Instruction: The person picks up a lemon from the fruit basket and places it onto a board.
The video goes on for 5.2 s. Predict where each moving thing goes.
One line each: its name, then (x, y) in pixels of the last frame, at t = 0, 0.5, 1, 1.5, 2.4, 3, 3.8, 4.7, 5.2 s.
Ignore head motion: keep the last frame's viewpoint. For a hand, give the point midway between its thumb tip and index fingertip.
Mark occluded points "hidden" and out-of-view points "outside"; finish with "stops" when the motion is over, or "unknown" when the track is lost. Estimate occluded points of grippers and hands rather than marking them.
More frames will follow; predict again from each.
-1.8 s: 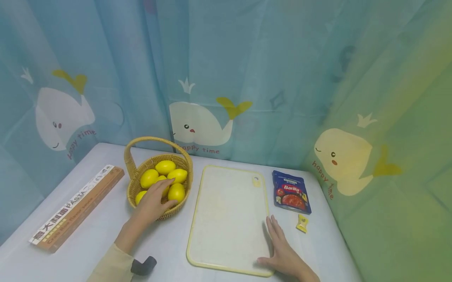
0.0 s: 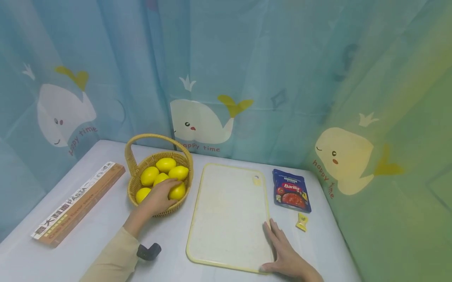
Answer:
yellow lemon: (177, 191) (178, 191) (178, 191) (178, 191) (179, 189) (177, 189) (177, 189) (201, 192) (212, 189)
left hand: (188, 191) (189, 191) (189, 190) (188, 190) (190, 189) (188, 189) (187, 190) (211, 195) (223, 191)

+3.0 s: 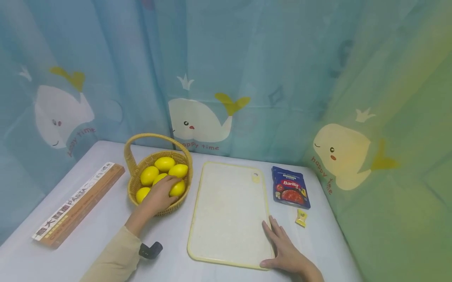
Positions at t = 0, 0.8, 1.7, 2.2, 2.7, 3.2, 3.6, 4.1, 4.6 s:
yellow lemon: (177, 188) (177, 188) (201, 191) (211, 187) (216, 182) stops
left hand: (188, 187) (187, 189) (211, 193) (223, 189) (226, 184) (227, 180) stops

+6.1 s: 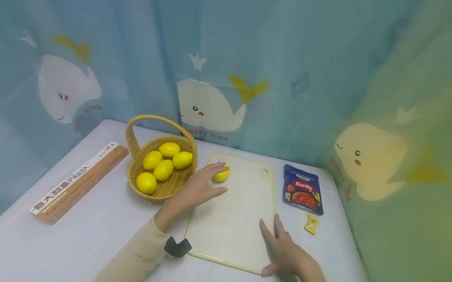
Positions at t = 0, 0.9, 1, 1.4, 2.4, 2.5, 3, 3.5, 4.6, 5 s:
left hand: (235, 179) (175, 165) (176, 166) (175, 169) (176, 169) (176, 170) (176, 169) (179, 171) (180, 172) (178, 169)

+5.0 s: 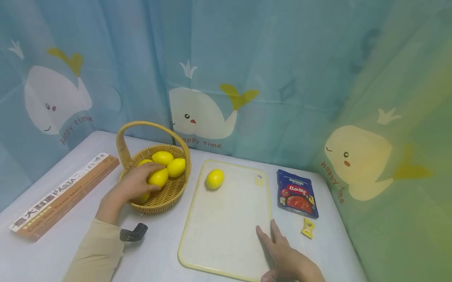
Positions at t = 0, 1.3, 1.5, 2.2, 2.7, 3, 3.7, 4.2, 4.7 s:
yellow lemon: (158, 178) (170, 180) (175, 184) (202, 196) (207, 202) (206, 204) (205, 204) (206, 201) (208, 200)
left hand: (171, 177) (182, 180) (188, 185) (213, 195) (218, 201) (218, 203) (215, 203) (215, 200) (215, 198)

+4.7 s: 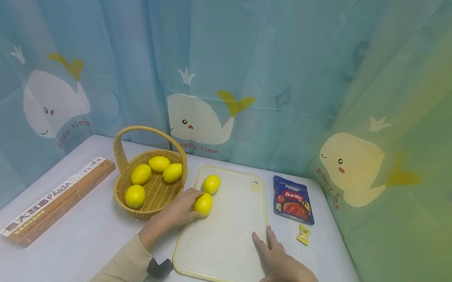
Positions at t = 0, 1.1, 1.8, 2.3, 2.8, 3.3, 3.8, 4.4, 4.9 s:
yellow lemon: (135, 196) (135, 196) (135, 196) (135, 196) (135, 196) (135, 196) (135, 196) (138, 196) (145, 196)
left hand: (211, 204) (209, 203) (209, 202) (209, 201) (168, 186) (153, 188) (150, 192) (154, 194) (161, 192)

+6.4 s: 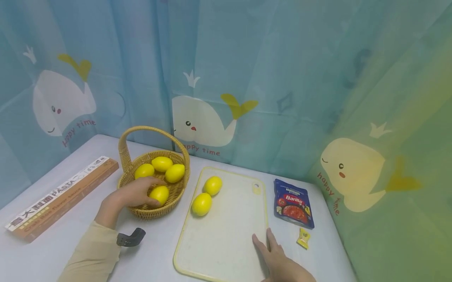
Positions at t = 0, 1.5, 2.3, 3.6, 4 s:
yellow lemon: (159, 196) (166, 193) (173, 196) (187, 205) (189, 207)
left hand: (172, 194) (178, 192) (186, 195) (200, 205) (203, 207)

